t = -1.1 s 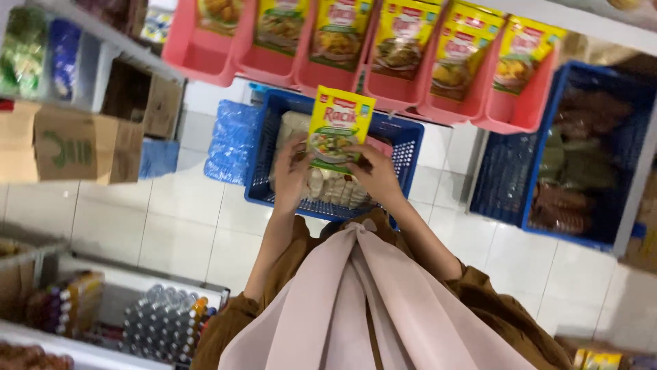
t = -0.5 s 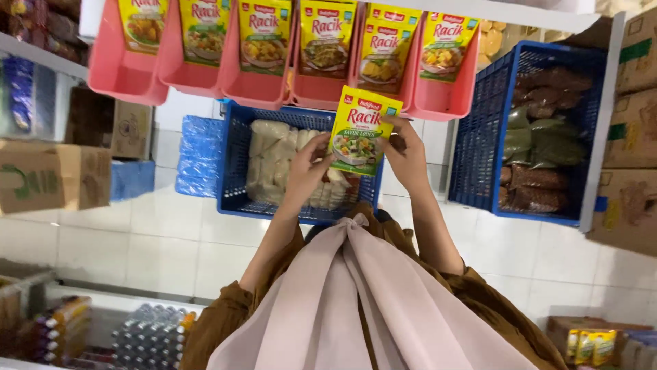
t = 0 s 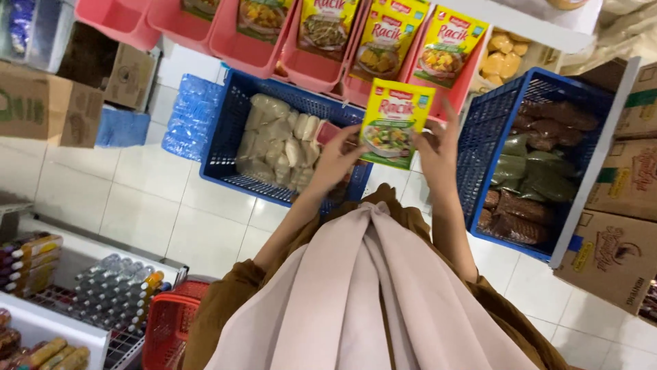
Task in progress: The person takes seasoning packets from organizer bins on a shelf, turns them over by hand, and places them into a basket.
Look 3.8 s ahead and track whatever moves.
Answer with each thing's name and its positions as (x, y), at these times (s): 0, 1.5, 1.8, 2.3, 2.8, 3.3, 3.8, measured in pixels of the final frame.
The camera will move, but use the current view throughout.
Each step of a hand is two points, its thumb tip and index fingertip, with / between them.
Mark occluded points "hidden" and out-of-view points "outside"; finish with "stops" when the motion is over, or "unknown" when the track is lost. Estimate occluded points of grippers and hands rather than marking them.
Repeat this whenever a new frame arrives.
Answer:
yellow and green Racik seasoning packet: (394, 123) (293, 151) (284, 145) (286, 144) (237, 105) (271, 62) (207, 43)
left hand: (368, 148)/(365, 127) (261, 167)/(266, 154) (255, 166)/(257, 152) (256, 158)/(260, 152) (214, 139)/(212, 125) (248, 156)/(241, 127) (256, 146)/(242, 112)
right hand: (412, 134)/(438, 100) (299, 179)/(329, 141) (295, 171)/(322, 128) (295, 167)/(321, 126) (249, 137)/(239, 123) (277, 90)/(273, 73) (226, 72)/(217, 59)

